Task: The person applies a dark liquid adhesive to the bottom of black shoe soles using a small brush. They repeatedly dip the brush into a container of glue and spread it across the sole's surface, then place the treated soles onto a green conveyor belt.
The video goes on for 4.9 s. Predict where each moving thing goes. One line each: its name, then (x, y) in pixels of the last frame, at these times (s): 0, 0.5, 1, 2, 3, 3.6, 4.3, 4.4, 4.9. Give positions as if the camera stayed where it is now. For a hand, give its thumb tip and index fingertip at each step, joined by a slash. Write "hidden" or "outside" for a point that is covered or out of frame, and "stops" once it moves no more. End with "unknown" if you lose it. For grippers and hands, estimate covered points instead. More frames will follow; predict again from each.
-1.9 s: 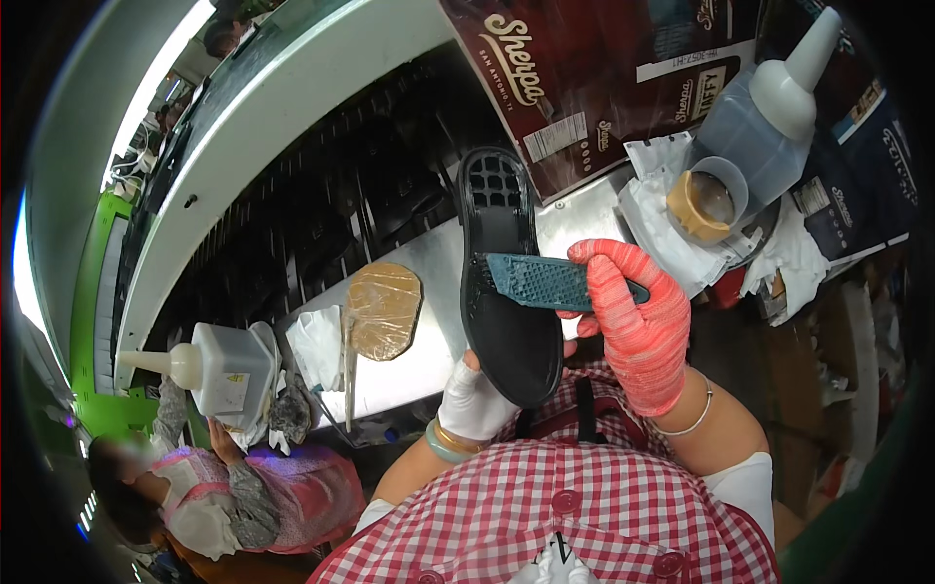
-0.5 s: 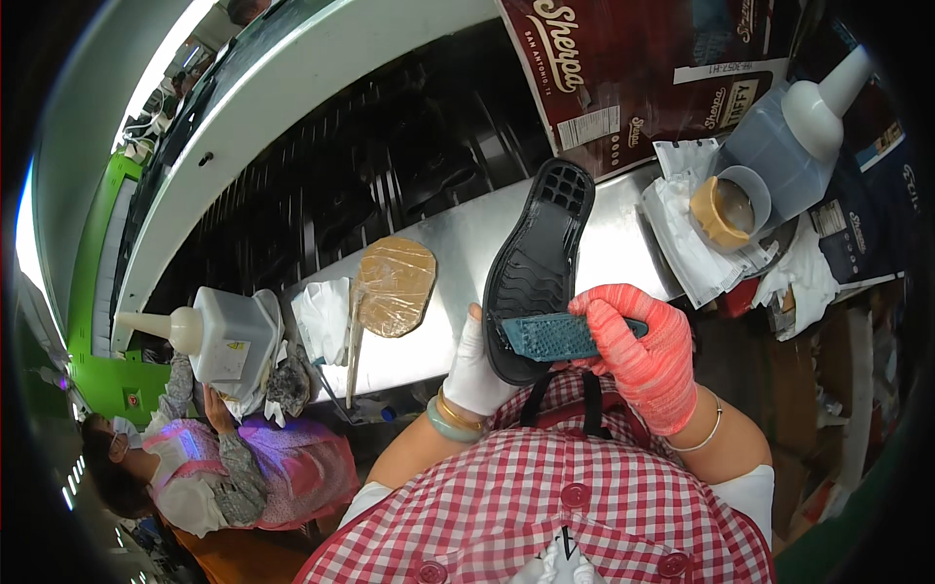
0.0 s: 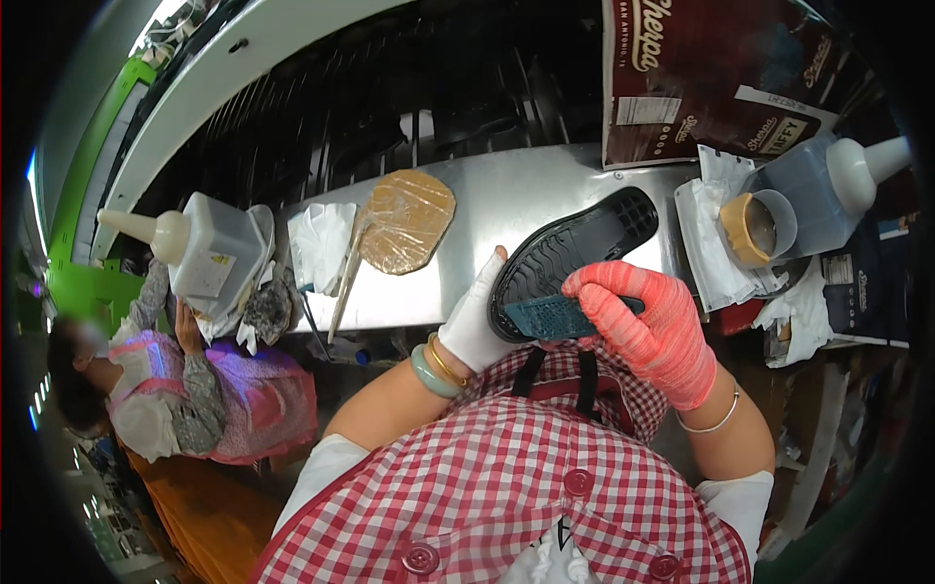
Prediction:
teal glue brush: (562, 315) (490, 276) (518, 263) (621, 287) (699, 236) (759, 237) (744, 238) (765, 244) (785, 239)
black shoe sole: (570, 257) (512, 285) (518, 276) (520, 278) (544, 268) outside stops
black shoe sole: hidden hidden hidden hidden (219, 1) (219, 1) outside (204, 9) (548, 254)
left hand: (494, 249)/(558, 257) (476, 238)/(508, 262) (477, 219)/(495, 273) (468, 282)/(484, 247) (454, 274)/(522, 274) outside (214, 2)/(208, 12) (201, 8)/(199, 10) (517, 322)/(492, 248)
right hand: (589, 294)/(571, 290) (500, 257)/(495, 261) (533, 240)/(527, 248) (648, 270)/(640, 271) (738, 331)/(749, 280) (775, 310)/(784, 270) (781, 271)/(779, 249) (805, 275)/(796, 260) (804, 234)/(796, 231)

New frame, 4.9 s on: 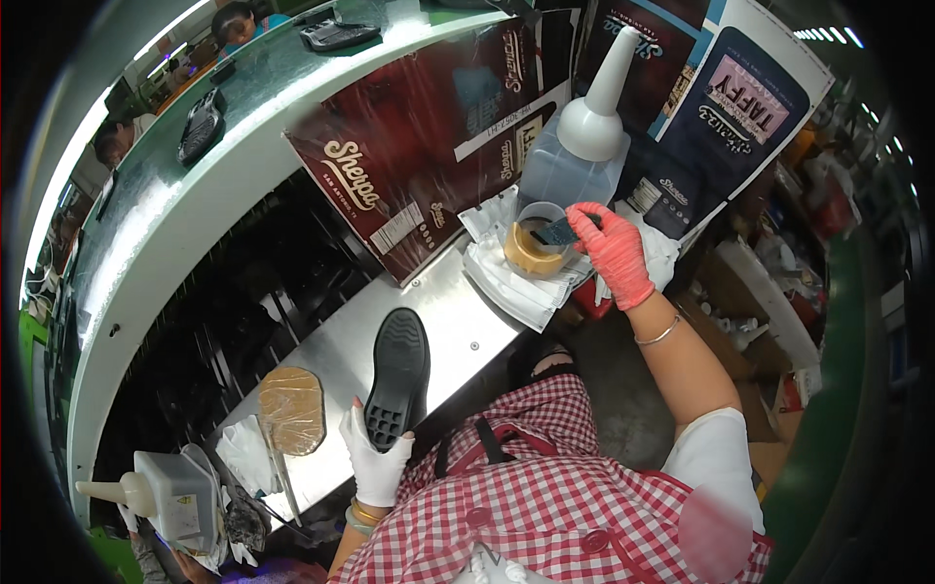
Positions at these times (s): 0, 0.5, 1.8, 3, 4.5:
teal glue brush: (562, 231) (561, 229) (430, 377) (398, 438) (564, 231)
black shoe sole: (396, 377) (413, 379) (393, 363) (416, 406) (365, 396)
left hand: (409, 437)/(355, 398) (379, 394)/(413, 383) (336, 396)/(386, 358) (350, 384)/(423, 375) (306, 415)/(353, 389)
right hand: (573, 214)/(570, 215) (576, 209)/(571, 211) (444, 350)/(434, 353) (393, 413)/(396, 417) (581, 210)/(577, 208)

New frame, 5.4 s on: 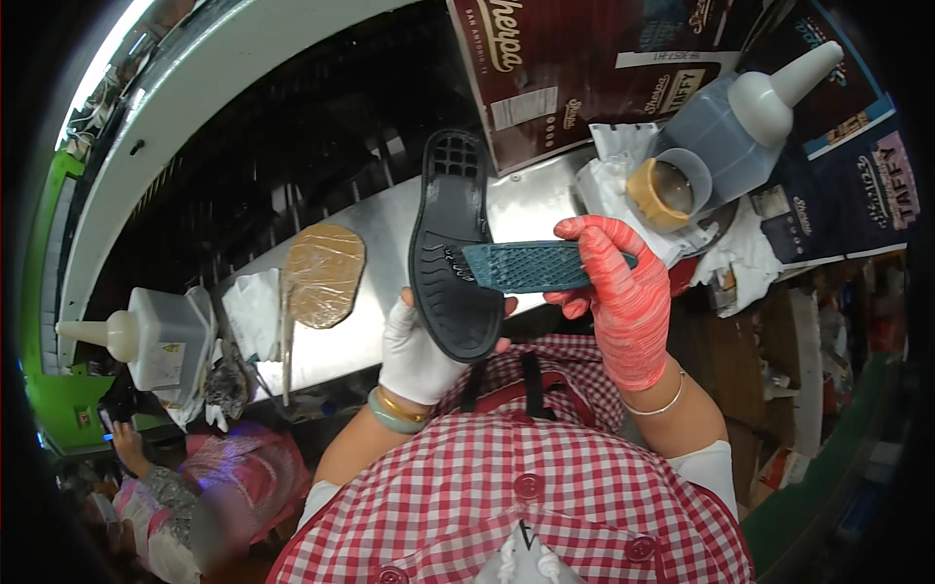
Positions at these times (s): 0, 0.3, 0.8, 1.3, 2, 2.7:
teal glue brush: (538, 267) (502, 275) (518, 230) (524, 202) (478, 305) (457, 342)
black shoe sole: (454, 245) (456, 245) (456, 251) (461, 261) (447, 252) (472, 277)
left hand: (400, 287)/(465, 259) (404, 299)/(472, 260) (420, 330)/(485, 278) (423, 348)/(488, 297) (386, 298)/(463, 273) (402, 291)/(460, 274)
right hand: (591, 232)/(561, 231) (546, 250)/(524, 243) (560, 212)/(542, 203) (567, 172)/(546, 172) (509, 285)/(494, 281) (476, 316)/(465, 314)

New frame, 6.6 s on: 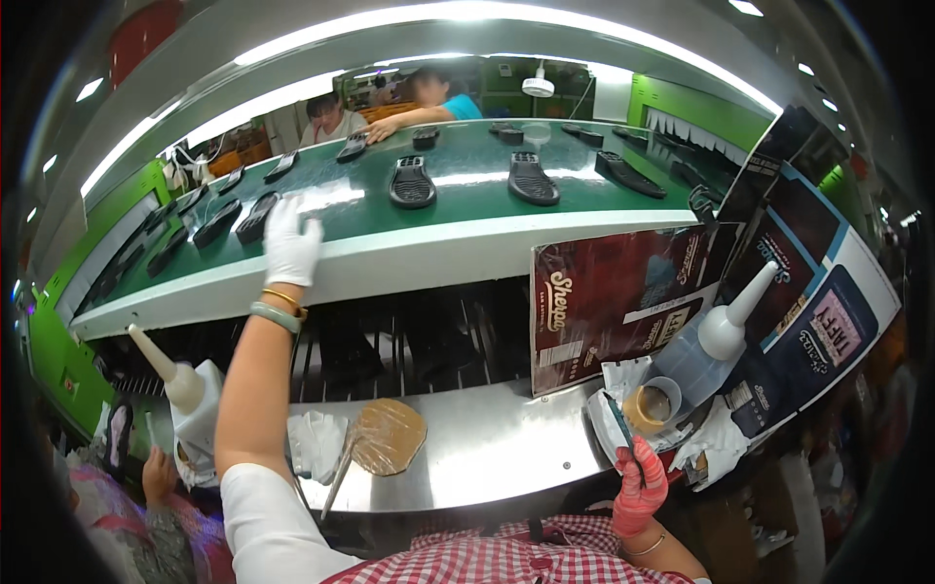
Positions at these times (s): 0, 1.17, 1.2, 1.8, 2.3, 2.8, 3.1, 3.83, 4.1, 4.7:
teal glue brush: (619, 423) (676, 403) (678, 405) (683, 396) (675, 407) (589, 446) (548, 446) (521, 475) (517, 484) (503, 492)
black shoe sole: (257, 218) (505, 448) (507, 452) (510, 468) (526, 449) (508, 453) (508, 451) (493, 438) (494, 439) (507, 478)
left hand: (316, 223)/(304, 199) (478, 500)/(470, 459) (481, 502)/(470, 458) (482, 464)/(515, 470) (503, 460)/(514, 438) (463, 454)/(493, 442) (456, 453)/(495, 441) (444, 444)/(478, 427) (446, 444)/(481, 427) (455, 447)/(513, 457)
right hand: (627, 469)/(635, 451) (696, 396)/(694, 392) (693, 396)/(692, 392) (701, 383)/(696, 383) (694, 392)/(689, 394) (626, 422)/(611, 425) (574, 429)/(561, 430) (543, 461)/(532, 460) (536, 473)/(528, 471) (517, 465)/(508, 477)

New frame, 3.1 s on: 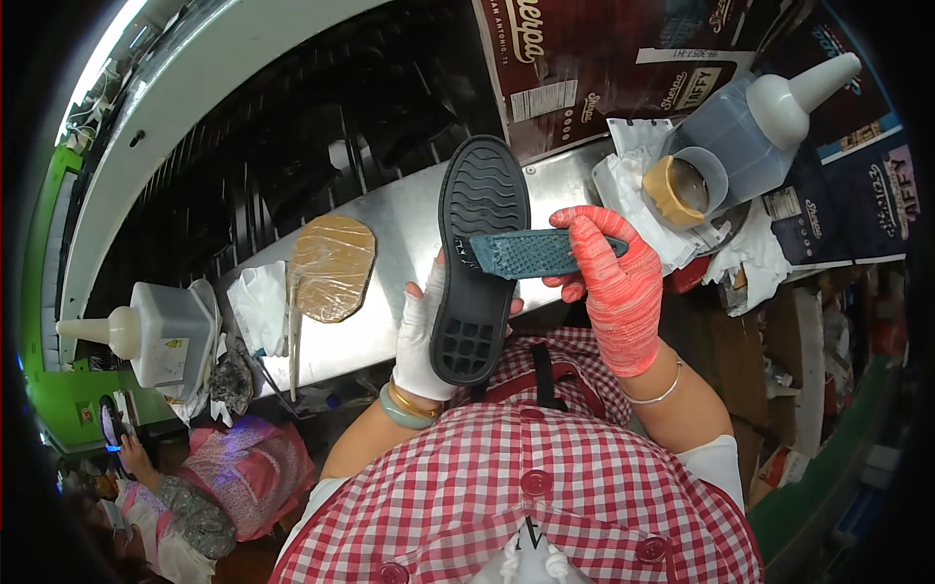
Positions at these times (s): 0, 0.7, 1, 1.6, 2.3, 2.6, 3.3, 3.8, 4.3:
teal glue brush: (538, 253) (500, 307) (497, 326) (471, 350) (448, 373) (496, 360) (715, 191) (707, 198) (537, 267)
black shoe sole: (479, 260) (456, 242) (456, 243) (486, 303) (489, 356) (489, 362) (419, 271) (448, 261) (451, 239)
left hand: (399, 281)/(460, 245) (386, 267)/(432, 227) (390, 267)/(437, 227) (401, 269)/(491, 266) (422, 272)/(509, 312) (417, 273)/(500, 331) (355, 289)/(415, 272) (388, 284)/(446, 270) (389, 282)/(466, 247)
right hand: (579, 222)/(557, 223) (532, 282)/(516, 279) (524, 305)/(510, 299) (484, 305)/(477, 319) (458, 356)/(451, 347) (524, 341)/(511, 335) (739, 182)/(733, 178) (735, 183)/(725, 183) (598, 229)/(563, 230)

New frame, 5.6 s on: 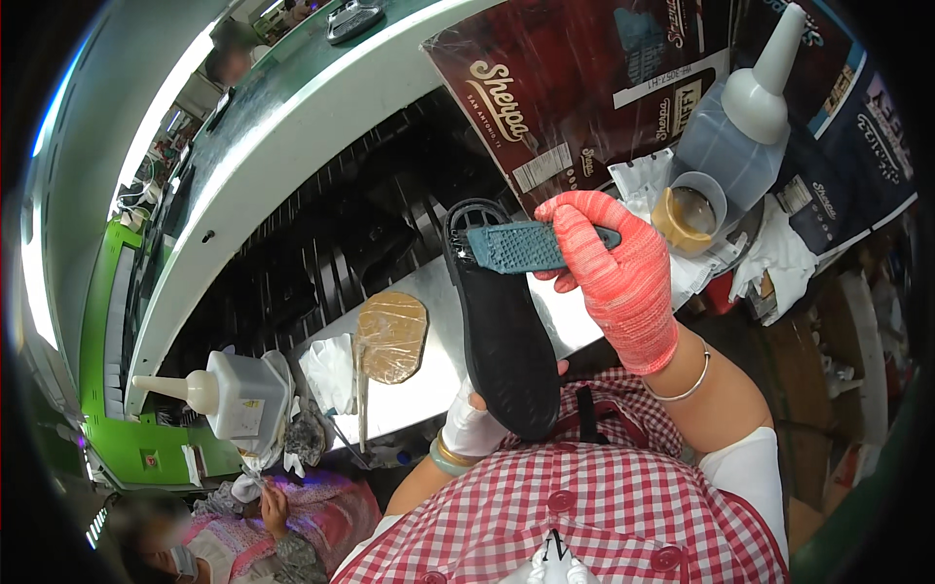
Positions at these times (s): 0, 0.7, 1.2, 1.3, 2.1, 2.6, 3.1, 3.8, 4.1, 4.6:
teal glue brush: (530, 247) (525, 360) (520, 390) (514, 391) (443, 375) (457, 369) (482, 367) (554, 350) (580, 310) (581, 241)
black shoe sole: (500, 318) (494, 313) (507, 327) (510, 331) (474, 377) (478, 373) (489, 375) (499, 373) (496, 370) (378, 377)
left hand: (474, 399)/(528, 337) (447, 354)/(508, 322) (445, 347)/(505, 323) (450, 346)/(508, 324) (455, 346)/(494, 357) (448, 339)/(486, 362) (450, 344)/(476, 359) (445, 336)/(481, 374) (430, 338)/(483, 357) (390, 349)/(367, 283)
right hand: (560, 221)/(542, 223) (548, 336)/(535, 337) (537, 367)/(527, 366) (530, 366)/(520, 367) (436, 353)/(445, 359) (461, 344)/(465, 354) (488, 349)/(486, 354) (567, 329)/(561, 335) (605, 280)/(594, 285) (633, 215)/(612, 215)

